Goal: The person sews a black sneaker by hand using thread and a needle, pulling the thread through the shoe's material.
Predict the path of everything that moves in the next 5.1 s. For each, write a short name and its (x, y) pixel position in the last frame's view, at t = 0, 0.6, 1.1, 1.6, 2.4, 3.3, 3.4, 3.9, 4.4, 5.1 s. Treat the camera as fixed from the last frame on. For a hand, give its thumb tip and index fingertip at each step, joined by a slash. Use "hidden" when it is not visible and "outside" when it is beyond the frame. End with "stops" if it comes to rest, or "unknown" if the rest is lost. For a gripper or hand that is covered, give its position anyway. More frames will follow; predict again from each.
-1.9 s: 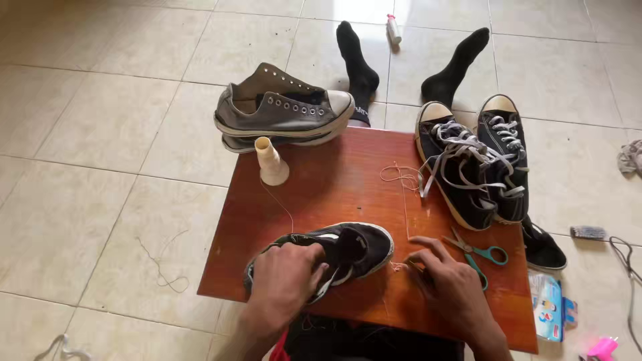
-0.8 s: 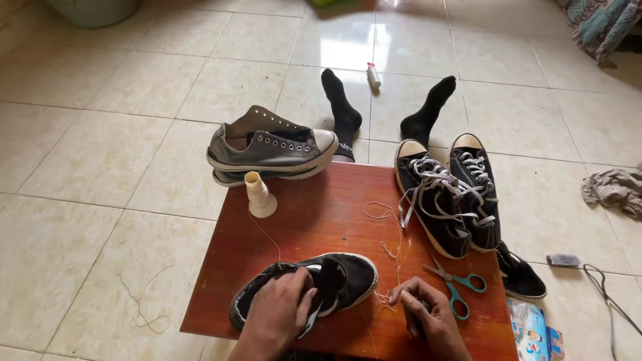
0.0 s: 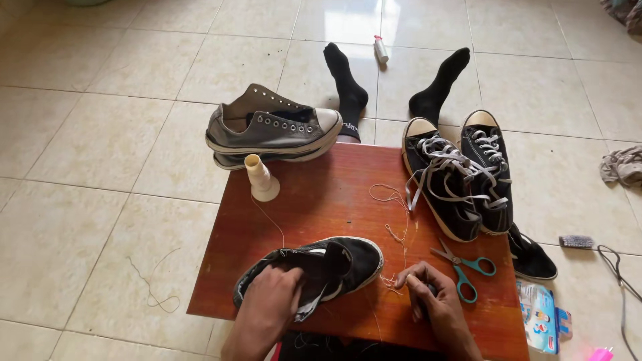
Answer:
dark-handled sewing awl: (425, 293) (422, 290) (423, 286) (422, 286) (420, 288) (421, 297) (421, 298) (429, 298) (395, 272) (410, 265)
cream sewing thread: (403, 243) (404, 242) (404, 241) (401, 242) (404, 243) (402, 242) (401, 243) (403, 241) (405, 216) (404, 218)
left hand: (299, 283)/(298, 286) (317, 271)/(331, 272) (245, 255)/(250, 264) (247, 248)/(225, 240) (323, 280)/(312, 283) (328, 280)/(321, 292) (326, 279)/(309, 293) (324, 270)/(319, 280) (355, 269)/(319, 276) (304, 271)/(293, 281)
right hand: (409, 277)/(399, 286) (400, 277)/(407, 291) (403, 273)/(411, 288) (403, 272)/(406, 286) (401, 275)/(406, 291) (403, 286)/(404, 298) (404, 288)/(403, 298) (409, 285)/(402, 293) (359, 262)/(372, 259) (374, 259)/(390, 261)

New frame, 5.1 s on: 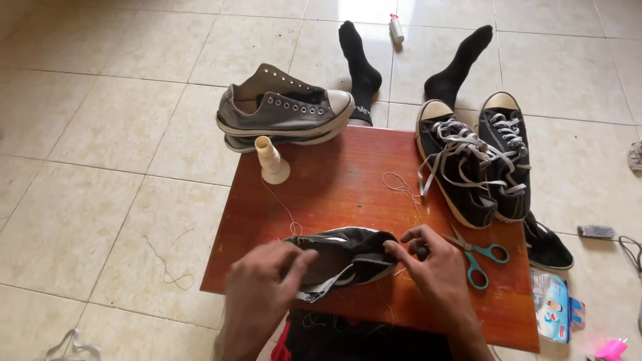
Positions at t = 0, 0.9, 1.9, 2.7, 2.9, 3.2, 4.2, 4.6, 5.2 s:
dark-handled sewing awl: (421, 253) (428, 278) (435, 241) (430, 249) (429, 265) (429, 290) (423, 286) (412, 269) (398, 278)
cream sewing thread: (411, 201) (411, 201) (413, 204) (415, 205) (415, 207) (419, 212) stops
left hand: (314, 256)/(303, 265) (363, 251)/(360, 259) (343, 247)/(350, 255) (347, 253)/(347, 257) (361, 252)/(362, 260) (361, 250)/(363, 254) (362, 250)/(365, 256) (366, 253)/(363, 272) (365, 259)/(368, 268)
right hand: (385, 246)/(401, 248) (396, 269)/(404, 265) (408, 238)/(415, 249) (405, 242)/(415, 252) (432, 244)/(425, 235) (408, 286)/(403, 274) (405, 280)/(401, 273) (401, 270)/(407, 271) (389, 272)/(399, 269)

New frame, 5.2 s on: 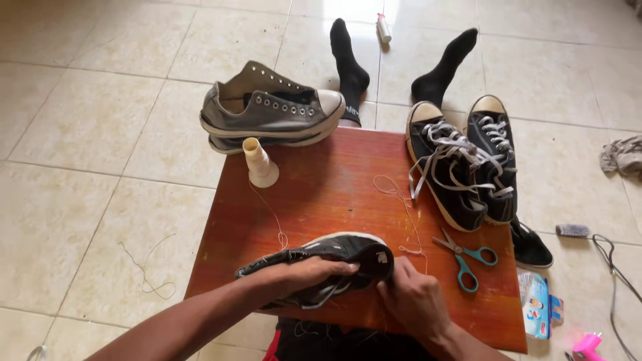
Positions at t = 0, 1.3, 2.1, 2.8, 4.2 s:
black sneaker with white stripe: (323, 269) (325, 279) (330, 282) (325, 279) (319, 277)
dark-handled sewing awl: (389, 285) (409, 310) (407, 309) (406, 309) (398, 296)
left hand: (357, 267)/(360, 275) (324, 289)/(317, 283) (329, 309)/(323, 307) (327, 291)/(341, 286) (338, 292)/(350, 296)
right hand: (381, 279)/(391, 275) (398, 304)/(398, 301) (394, 304)/(398, 301) (391, 301)/(401, 300) (386, 300)/(393, 289)

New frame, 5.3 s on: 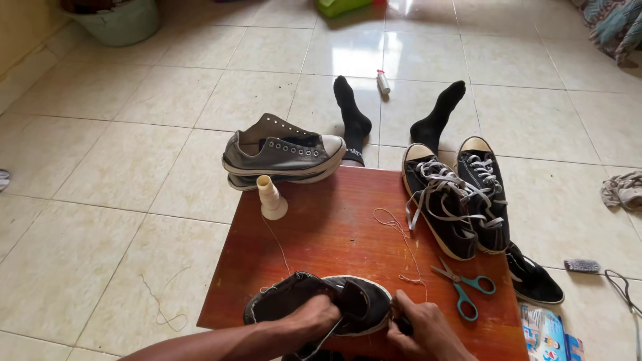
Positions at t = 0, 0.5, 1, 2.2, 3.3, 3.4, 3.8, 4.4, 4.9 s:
dark-handled sewing awl: (402, 323) (403, 324) (400, 322) (403, 328) (404, 313) (405, 314) (402, 315) (402, 319) (435, 332)
cream sewing thread: (408, 249) (408, 249) (408, 249) (408, 249) (408, 249) (408, 249) (408, 249) (411, 250) (414, 274)
left hand: (333, 316)/(345, 314) (335, 318)/(328, 327) (336, 318)/(344, 315) (337, 321)/(321, 315) (334, 307)/(344, 304) (334, 308)/(339, 309) (335, 308)/(341, 309) (339, 310)/(346, 307) (333, 307)/(331, 314)
right hand: (391, 326)/(397, 318) (390, 325)/(398, 316) (388, 326)/(393, 308) (395, 333)/(397, 313) (411, 305)/(403, 309) (404, 308)/(400, 308) (395, 308)/(405, 311) (391, 308)/(418, 321) (412, 331)/(446, 334)

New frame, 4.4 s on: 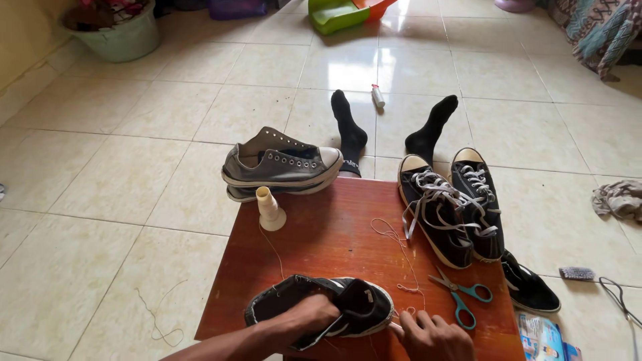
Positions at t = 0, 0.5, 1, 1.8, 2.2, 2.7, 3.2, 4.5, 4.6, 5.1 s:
black sneaker with white stripe: (321, 308) (318, 303) (314, 297) (310, 304) (309, 302) (310, 298) (311, 300) (309, 284) stops
dark-handled sewing awl: (399, 327) (432, 340) (416, 343) outside outside (419, 349) (432, 346) (470, 311) (468, 306) (461, 333)
cream sewing thread: (407, 258) (411, 282) (409, 284) (403, 287) (404, 288) (409, 288) (396, 294) (425, 278) (420, 280) (401, 248)
left hand: (336, 319)/(344, 316) (331, 316)/(329, 323) (324, 317)/(321, 320) (326, 312)/(320, 319) (325, 314)/(315, 321) (326, 310)/(319, 315) (324, 312)/(320, 315) (427, 292)/(420, 297) (425, 290)/(426, 287) (414, 266)/(414, 263)
right hand: (388, 316)/(415, 329) (410, 339)/(443, 341) (390, 336)/(395, 328) outside outside (397, 342)/(398, 322) (401, 339)/(407, 346) (452, 278)/(436, 272) (452, 297)/(434, 262) (433, 316)/(429, 320)

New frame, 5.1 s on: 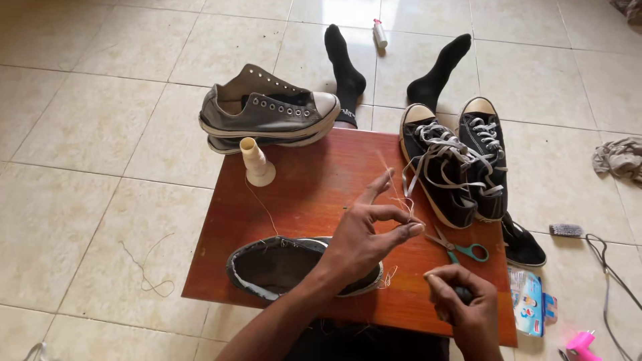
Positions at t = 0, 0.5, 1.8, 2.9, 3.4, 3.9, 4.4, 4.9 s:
black sneaker with white stripe: (303, 268) (303, 268) (312, 271) (310, 268) (318, 268) stops
dark-handled sewing awl: (460, 295) (421, 288) (424, 296) (428, 297) (434, 294) stops
cream sewing thread: (406, 209) (343, 190) (362, 246) (366, 242) (376, 249) stops
left hand: (421, 229)/(420, 226) (358, 204)/(349, 184) (315, 268)/(308, 272) (324, 272)/(305, 284) (282, 252)/(270, 265) (316, 266)/(309, 270) (316, 277)/(305, 282) (303, 277)/(292, 283)
right hand: (432, 278)/(428, 281) (384, 275)/(392, 277) (402, 272)/(401, 282) (406, 276)/(410, 285) (413, 277)/(420, 287) stops

